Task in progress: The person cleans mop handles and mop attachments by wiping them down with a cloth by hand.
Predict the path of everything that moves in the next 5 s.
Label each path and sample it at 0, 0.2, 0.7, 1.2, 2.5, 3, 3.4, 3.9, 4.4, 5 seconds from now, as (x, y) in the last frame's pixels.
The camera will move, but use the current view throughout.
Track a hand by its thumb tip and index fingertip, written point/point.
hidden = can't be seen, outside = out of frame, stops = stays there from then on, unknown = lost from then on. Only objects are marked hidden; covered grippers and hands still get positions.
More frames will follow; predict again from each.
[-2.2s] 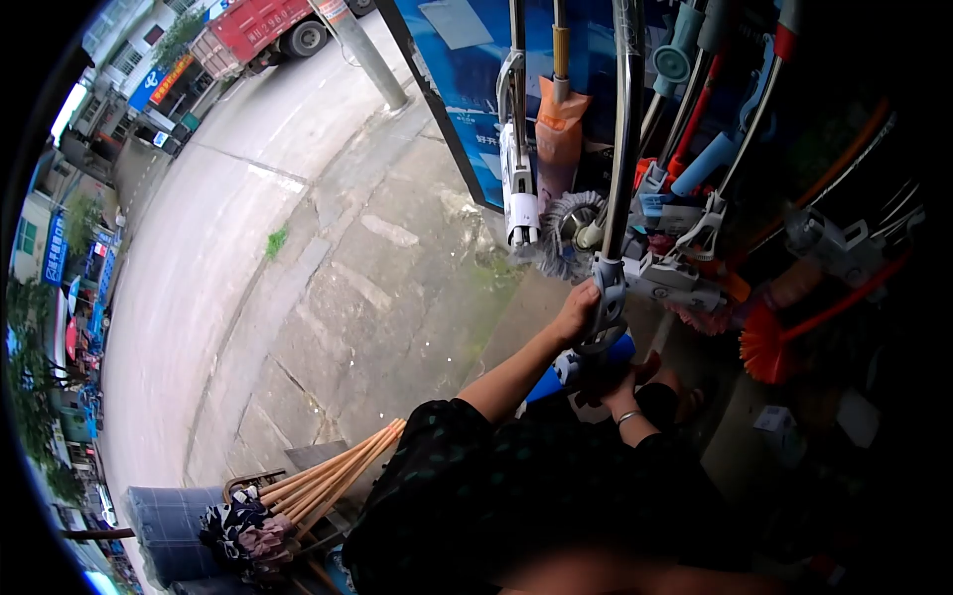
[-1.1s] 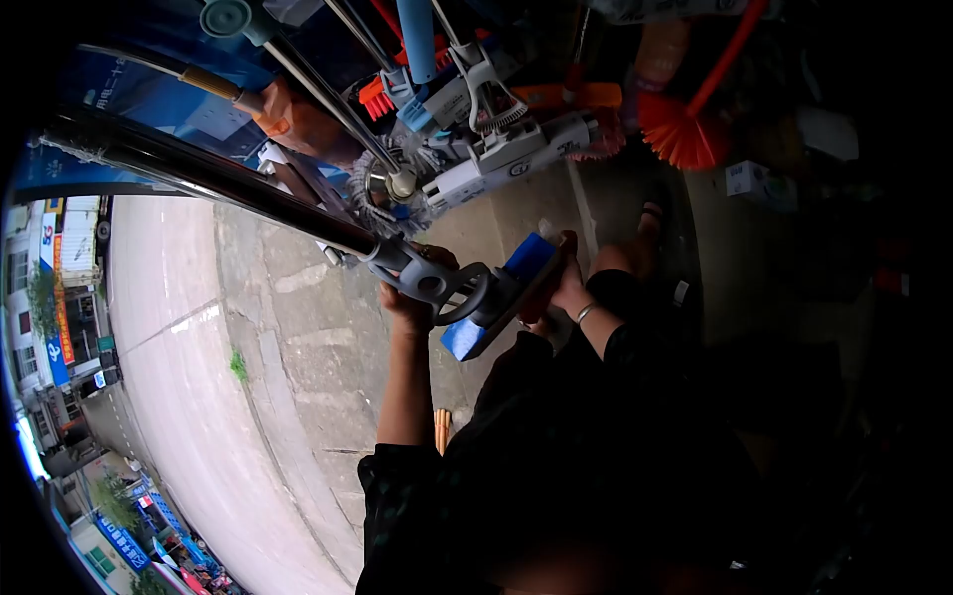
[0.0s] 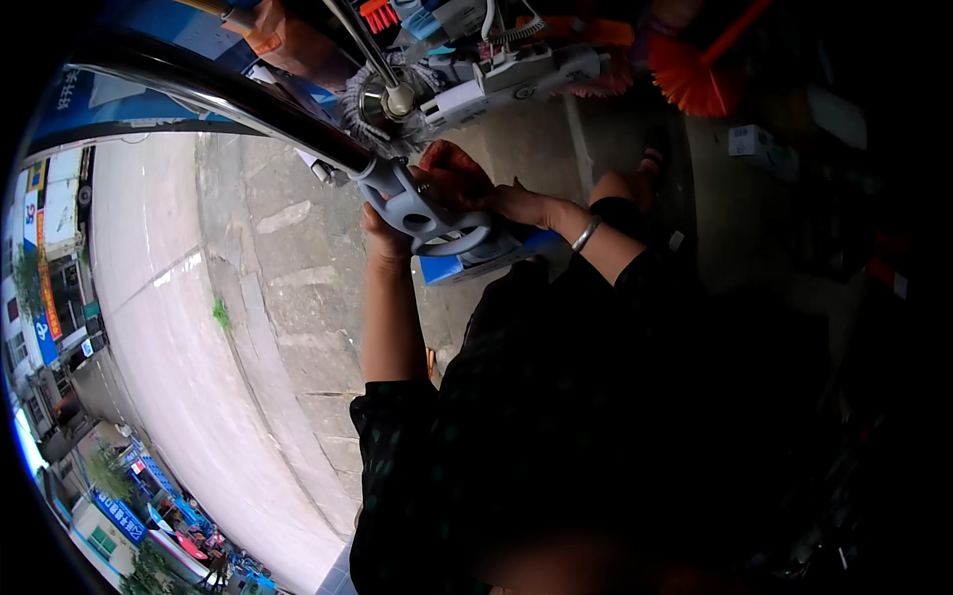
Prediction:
red cleaning cloth: (454, 174) (499, 187) (504, 188) (492, 189) (286, 100) (194, 61) (194, 34) (351, 73) (373, 68) (419, 130)
grey sponge mop with steel pole and blue head: (375, 173) (323, 218) (276, 254) (249, 246) (233, 204) (257, 163) (309, 142) (166, 224) (166, 222) (87, 295)
left hand: (354, 212)/(417, 183) (353, 197)/(419, 161) (351, 183)/(403, 146) (355, 176)/(404, 137) (406, 151)/(397, 117) (385, 145)/(418, 125) (403, 133)/(427, 119) (342, 154)/(341, 124) (343, 94)/(336, 90) (338, 117)/(346, 119)
right hand: (475, 218)/(475, 212) (502, 220)/(494, 198) (532, 216)/(529, 201) (482, 221)/(478, 202) (265, 124)/(252, 57) (161, 66)/(161, 16) (171, 60)/(180, 1) (325, 119)/(337, 65) (372, 83)/(360, 79) (409, 162)/(405, 160)

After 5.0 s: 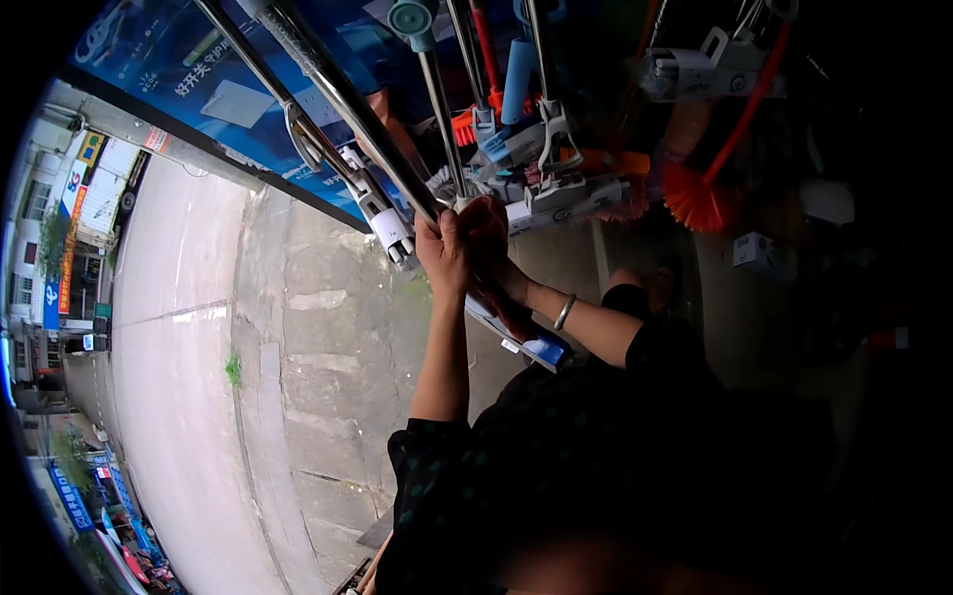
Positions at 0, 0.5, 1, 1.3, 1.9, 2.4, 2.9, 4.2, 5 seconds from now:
red cleaning cloth: (485, 235) (536, 326) (561, 319) (589, 318) (592, 307) (553, 249) (482, 278) (549, 172) (523, 228)
grey sponge mop with steel pole and blue head: (447, 228) (442, 258) (376, 220) (372, 225) (350, 144) stops
white flat mop with steel pole: (359, 181) (359, 181) (359, 181) (359, 181) (359, 179) (308, 232) (301, 271) (361, 178) (361, 178)
light blue sponge mop: (518, 74) (518, 74) (518, 74) (518, 74) (518, 74) (518, 74) (518, 74) (467, 121) (490, 123)
left hand: (445, 211)/(446, 214) (429, 219)/(434, 222) (371, 187)/(356, 194) (368, 197)/(354, 201) (362, 157)/(333, 150) (300, 217)/(278, 212) (290, 259)/(272, 251) (477, 251)/(433, 236) (516, 247)/(474, 245)
right hand: (477, 258)/(469, 257) (536, 326)/(530, 322) (566, 331)/(562, 321) (594, 329)/(592, 321) (598, 322)/(596, 311) (553, 268)/(552, 255) (489, 286)/(484, 275) (559, 194)/(553, 157) (530, 240)/(520, 214)

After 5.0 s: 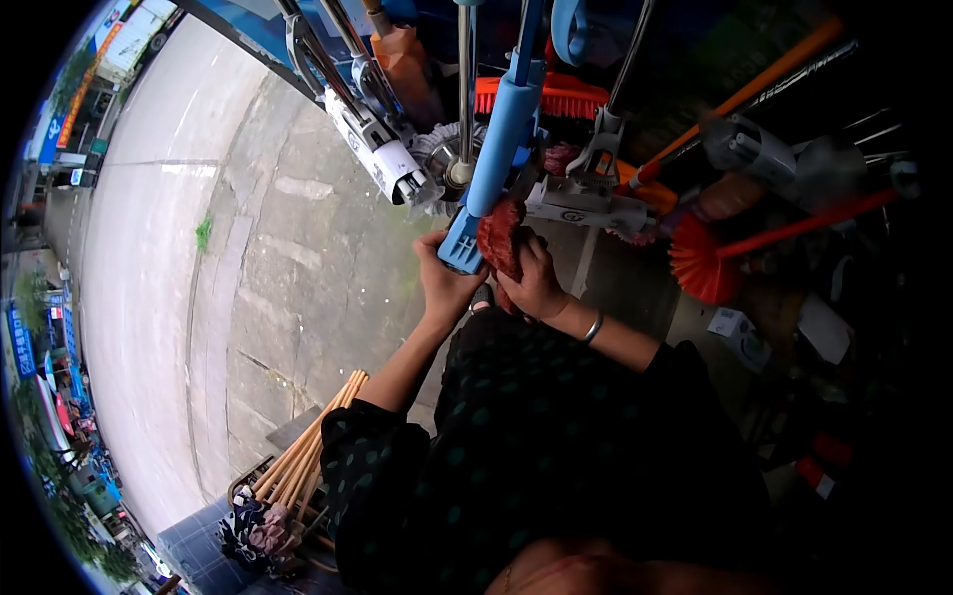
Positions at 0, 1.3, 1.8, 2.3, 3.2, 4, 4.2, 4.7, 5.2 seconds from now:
red cleaning cloth: (500, 241) (499, 290) (499, 242) (436, 223) (490, 231) (518, 244) (518, 321) (489, 232) (530, 209)
light blue sponge mop: (509, 119) (532, 115) (555, 107) (560, 95) (581, 95) (585, 113) (579, 108) (579, 109) (587, 111)
left hand: (486, 256)/(442, 237) (498, 249)/(462, 228) (510, 258)/(499, 225) (435, 201)/(425, 187) (533, 256)/(544, 227) (506, 188)/(510, 184) (540, 283)/(548, 276) (508, 233)/(508, 209) (543, 208)/(525, 181)
right hand: (503, 255)/(504, 226) (536, 290)/(526, 270) (531, 272)/(519, 230) (530, 162)/(535, 124) (552, 157)/(559, 136) (556, 191)/(562, 168) (553, 192)/(561, 167) (553, 195)/(556, 171) (561, 198)/(566, 173)

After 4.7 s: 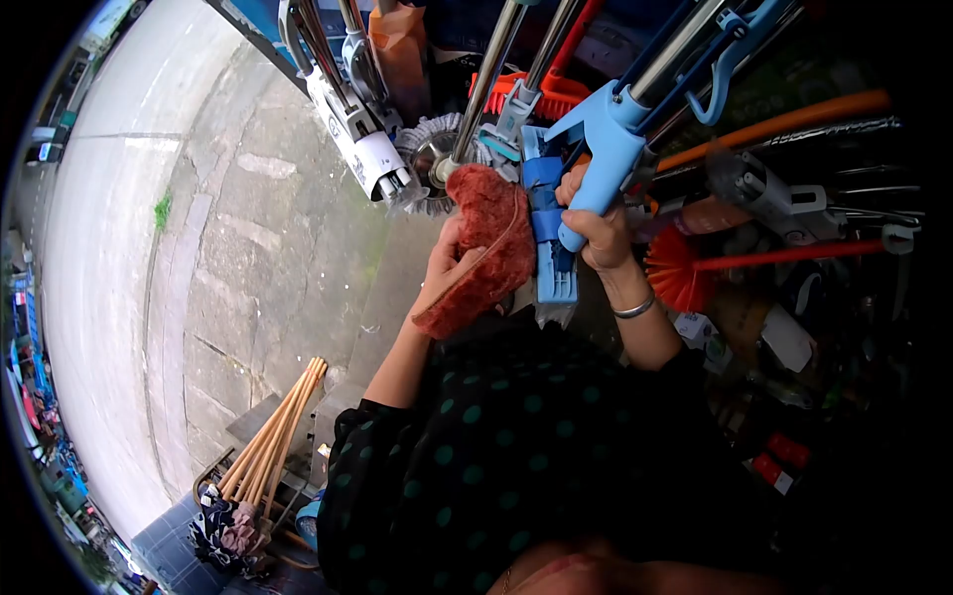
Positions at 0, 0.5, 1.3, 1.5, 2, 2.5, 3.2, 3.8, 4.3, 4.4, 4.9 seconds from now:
red cleaning cloth: (484, 245) (528, 223) (505, 201) (501, 198) (509, 194) (520, 198) (508, 175) (512, 172) (520, 172) (519, 169) (493, 247)
light blue sponge mop: (609, 137) (618, 140) (600, 158) (603, 152) (607, 162) (614, 164) (606, 180) (611, 178) (607, 176) (607, 174) (585, 75)
left hand: (504, 248)/(506, 223) (541, 223)/(526, 194) (497, 170)/(493, 153) (507, 193)/(507, 172) (511, 187)/(507, 168) (512, 206)/(514, 190) (508, 155)/(499, 135) (518, 155)/(511, 147) (517, 154)/(506, 138) (502, 155)/(493, 141) (480, 244)/(471, 197)
right hand: (564, 220)/(570, 195) (573, 224)/(579, 198) (559, 258)/(564, 227) (564, 246)/(571, 217) (568, 256)/(573, 222) (573, 251)/(581, 218) (561, 276)/(571, 242) (563, 272)/(574, 237) (540, 252)/(554, 225) (537, 234)/(562, 193) (490, 283)/(511, 180)

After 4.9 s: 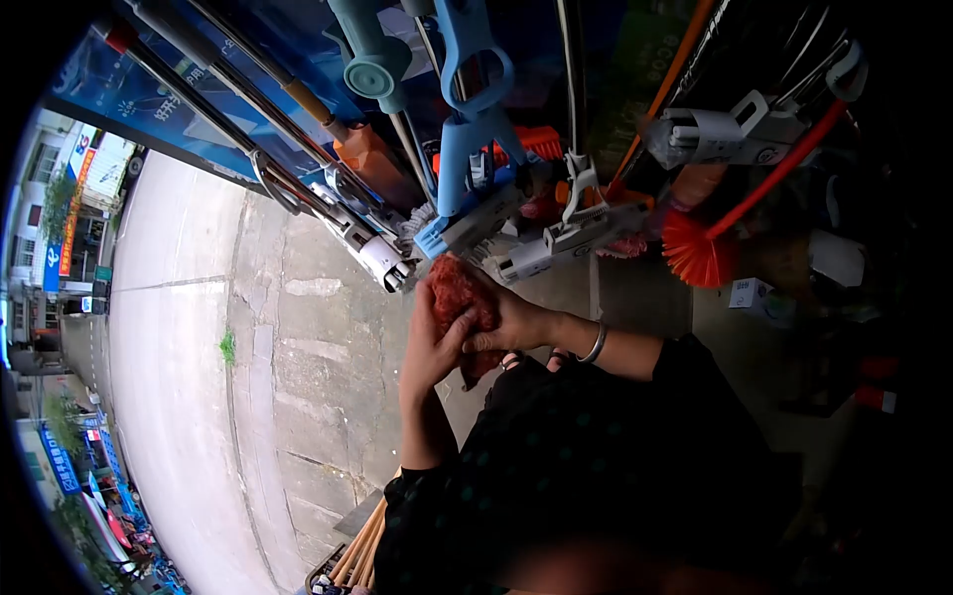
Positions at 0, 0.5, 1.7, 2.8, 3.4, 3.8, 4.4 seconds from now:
red cleaning cloth: (463, 308) (535, 128) (550, 209) (551, 241) (622, 254) (579, 263) (533, 256)
light blue sponge mop: (472, 137) (480, 121) (479, 216) (457, 199) (435, 228) (455, 221) (464, 196)
left hand: (453, 309)/(435, 274) (493, 174)/(468, 148) (469, 251)/(467, 230) (449, 240)/(447, 227) (427, 262)/(423, 253) (445, 257)/(441, 250) (461, 236)/(455, 220)
right hand: (466, 338)/(458, 249) (524, 162)/(533, 112) (547, 234)/(550, 201) (552, 277)/(544, 262) (622, 271)/(610, 253) (580, 273)/(570, 256) (535, 291)/(523, 261)

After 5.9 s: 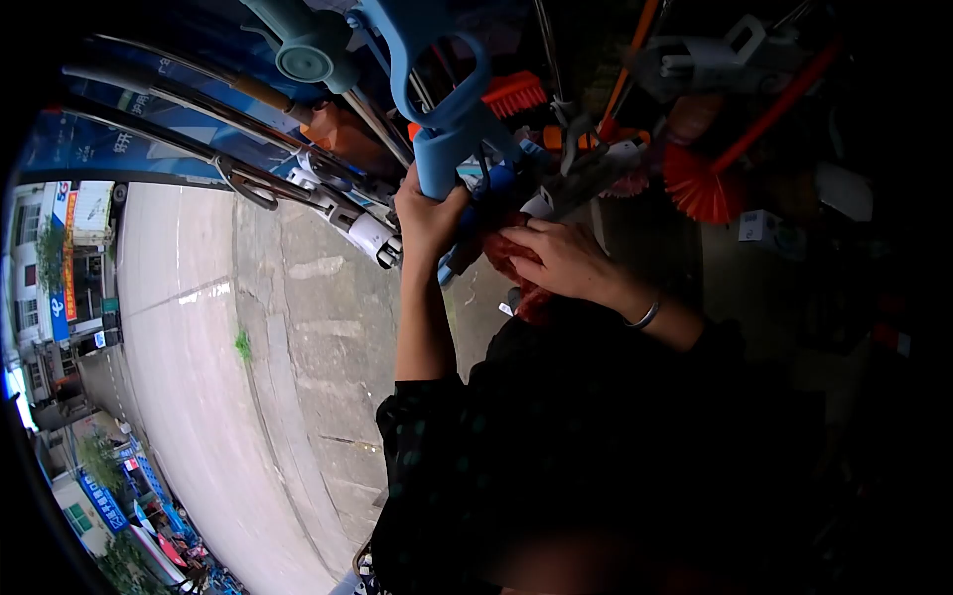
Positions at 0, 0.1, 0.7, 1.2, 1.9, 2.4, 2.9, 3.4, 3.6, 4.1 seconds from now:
red cleaning cloth: (509, 260) (499, 279) (510, 263) (517, 235) (482, 255) (466, 283) (492, 271) (706, 74) (651, 94) (688, 115)
light blue sponge mop: (451, 140) (462, 141) (461, 131) (463, 129) (436, 142) (440, 156) (441, 163) (421, 116) (444, 94) (444, 94)
left hand: (460, 188)/(452, 171) (465, 188)/(458, 173) (465, 175)/(457, 164) (467, 174)/(459, 164) (443, 198)/(434, 182) (447, 209)/(437, 192) (449, 216)/(440, 198) (438, 178)/(395, 152) (454, 178)/(399, 156) (583, 153)/(591, 123)
right hand: (513, 255)/(505, 229) (492, 253)/(485, 230) (516, 268)/(513, 249) (527, 231)/(517, 202) (477, 278)/(462, 260) (480, 297)/(460, 293) (491, 279)/(480, 269) (742, 87)/(752, 50) (691, 117)/(674, 79) (714, 87)/(689, 57)

